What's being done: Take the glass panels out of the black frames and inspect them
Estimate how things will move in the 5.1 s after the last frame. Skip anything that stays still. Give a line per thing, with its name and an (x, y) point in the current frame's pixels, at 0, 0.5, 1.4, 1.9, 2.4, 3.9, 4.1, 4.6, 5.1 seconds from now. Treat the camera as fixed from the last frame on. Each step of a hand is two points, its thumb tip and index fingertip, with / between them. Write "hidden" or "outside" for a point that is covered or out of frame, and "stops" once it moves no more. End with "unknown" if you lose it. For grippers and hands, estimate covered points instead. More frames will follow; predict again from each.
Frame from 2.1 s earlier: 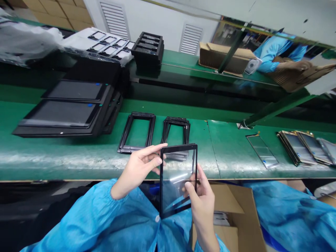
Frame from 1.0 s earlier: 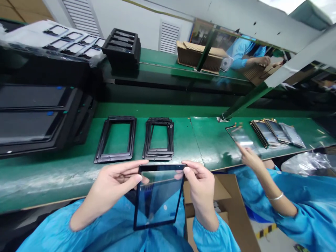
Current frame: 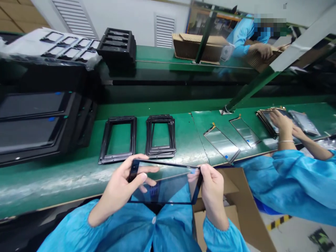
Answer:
black-bordered glass panel: (164, 183) (163, 187) (159, 191) (163, 195) (164, 178) (37, 80) stops
black plastic frame: (164, 183) (163, 187) (159, 191) (163, 195) (164, 178) (37, 80) stops
black-bordered glass panel: (222, 144) (222, 144) (222, 144) (222, 144) (222, 144) (219, 146) (209, 156) (203, 165) (189, 169)
left hand: (149, 169)/(145, 158) (159, 171)/(167, 163) (155, 162)/(159, 159) (161, 187)/(172, 165) (143, 162)/(143, 152) (98, 102)/(97, 99) (113, 121)/(112, 118) (108, 120)/(107, 116) (114, 120)/(112, 116)
right hand: (201, 163)/(194, 170) (191, 172)/(186, 167) (192, 162)/(178, 171) (169, 174)/(162, 184) (196, 165)/(193, 160) (208, 144)/(212, 139) (197, 164)/(202, 152) (207, 172)/(201, 167) unknown

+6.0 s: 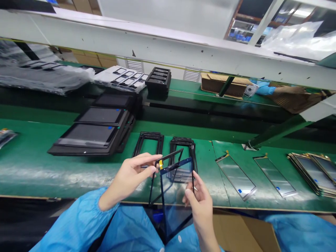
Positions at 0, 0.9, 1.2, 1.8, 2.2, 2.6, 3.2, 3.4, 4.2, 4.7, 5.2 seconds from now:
black-bordered glass panel: (178, 200) (170, 195) (171, 194) (173, 209) (178, 209) (175, 192) (177, 196) (177, 202) (181, 205) (186, 215) (188, 201)
black plastic frame: (167, 181) (169, 195) (172, 194) (173, 209) (177, 209) (175, 193) (177, 196) (176, 203) (181, 205) (186, 215) (188, 201)
left hand: (157, 166)/(163, 157) (155, 170)/(159, 158) (157, 170)/(160, 158) (160, 182)/(163, 171) (168, 192)/(175, 174) (164, 177)/(161, 165) (164, 179)/(163, 160) (175, 187)/(181, 183) (179, 183)/(181, 181) (181, 201)/(188, 177) (172, 179)/(171, 167)
right hand: (187, 187)/(191, 172) (180, 190)/(189, 172) (181, 191)/(191, 173) (196, 178)/(192, 172) (189, 183)/(187, 178) (209, 183)/(201, 190) (206, 189)/(203, 184) (201, 193)/(197, 189) (211, 185)/(198, 191) (190, 190)/(185, 197) (219, 196)/(214, 188)

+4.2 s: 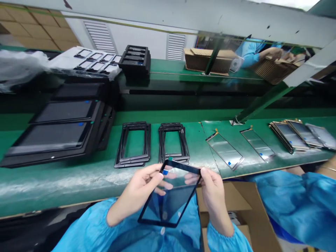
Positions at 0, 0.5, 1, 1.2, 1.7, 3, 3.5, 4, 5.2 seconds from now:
black-bordered glass panel: (170, 193) (174, 201) (176, 186) (183, 185) (178, 190) (55, 136) stops
black plastic frame: (170, 193) (174, 201) (176, 186) (183, 185) (178, 190) (55, 136) stops
black-bordered glass panel: (225, 150) (225, 150) (225, 150) (225, 150) (225, 150) (216, 165) (206, 182) (185, 194) (183, 187)
black plastic frame: (134, 144) (134, 144) (134, 144) (134, 144) (134, 144) (133, 146) (145, 171) (177, 184) (183, 186)
left hand: (167, 171)/(170, 168) (172, 188)/(177, 162) (160, 169)/(158, 156) (165, 171)/(169, 152) (169, 174)/(172, 161) (126, 124)/(123, 121) (133, 148)/(134, 134) (159, 167)/(161, 154) (166, 169)/(166, 152)
right hand: (201, 166)/(189, 174) (180, 176)/(175, 183) (209, 174)/(204, 168) (212, 176)/(210, 172) (208, 175)/(206, 171) (207, 178)/(212, 165) (215, 187)/(224, 172) (193, 189)/(198, 171) (192, 189)/(200, 171)

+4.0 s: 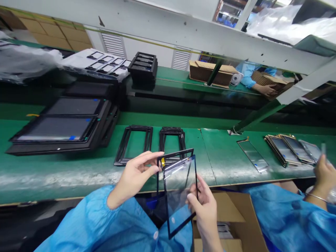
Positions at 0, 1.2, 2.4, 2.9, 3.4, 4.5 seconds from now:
black-bordered glass panel: (181, 196) (179, 187) (181, 202) (178, 187) (179, 190) (178, 196)
black plastic frame: (175, 183) (180, 187) (178, 203) (175, 189) (176, 191) (175, 198)
left hand: (160, 166)/(163, 154) (166, 168)/(166, 153) (173, 191)/(184, 170) (163, 174)/(157, 162) (166, 176)/(170, 159) (169, 174)/(172, 171)
right hand: (189, 191)/(195, 175) (188, 191)/(196, 175) (186, 179)/(181, 174) (208, 175)/(201, 183) (201, 183)/(199, 179) (202, 175)/(192, 184)

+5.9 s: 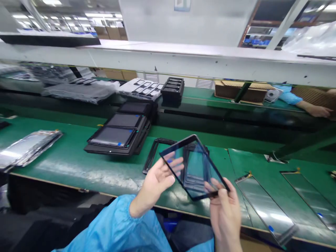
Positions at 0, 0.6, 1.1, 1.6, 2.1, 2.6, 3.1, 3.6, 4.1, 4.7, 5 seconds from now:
black-bordered glass panel: (194, 167) (124, 119) stops
black plastic frame: (194, 167) (124, 119) stops
black-bordered glass panel: (266, 209) (266, 209) (246, 214) (232, 221) (201, 212) (201, 213) (202, 211) (202, 208) (205, 223) (201, 208) (203, 210)
black plastic frame: (158, 154) (158, 154) (161, 156) (164, 160) (193, 205) (196, 206) (199, 212) (200, 210) (199, 226) (195, 210) (196, 212)
left hand: (174, 173)/(171, 153) (123, 124)/(128, 119) (162, 139)/(161, 136) (162, 141)/(163, 134) (183, 179)/(187, 167) (186, 182)/(189, 171) (188, 184)/(189, 170) (190, 183)/(189, 170) (190, 195)/(192, 183) (188, 185)/(186, 174) (186, 186)/(181, 175)
right hand: (222, 184)/(220, 177) (241, 193)/(245, 181) (227, 219)/(234, 208) (241, 224)/(253, 215) (210, 206)/(217, 191) (210, 207)/(218, 191) (210, 209)/(219, 193) (211, 209)/(220, 193) (228, 198)/(222, 195) (236, 206)/(225, 213) (240, 205)/(229, 217)

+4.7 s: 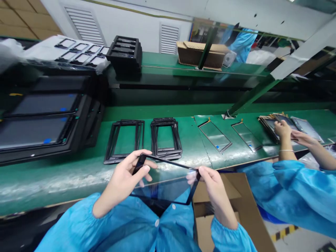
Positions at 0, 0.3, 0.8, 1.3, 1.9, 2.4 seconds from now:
black-bordered glass panel: (165, 181) (166, 182) (165, 188) (162, 190) (170, 193) (170, 180)
black plastic frame: (165, 181) (166, 182) (165, 188) (162, 190) (170, 193) (170, 180)
left hand: (152, 164)/(150, 154) (150, 165)/(145, 155) (163, 171)/(170, 165) (167, 168)/(175, 162) (167, 178)/(172, 158) (156, 166)/(154, 156)
right hand: (198, 165)/(190, 173) (200, 164)/(193, 175) (192, 173)/(189, 169) (191, 169)/(180, 161) (181, 170)/(175, 176) (199, 167)/(197, 160)

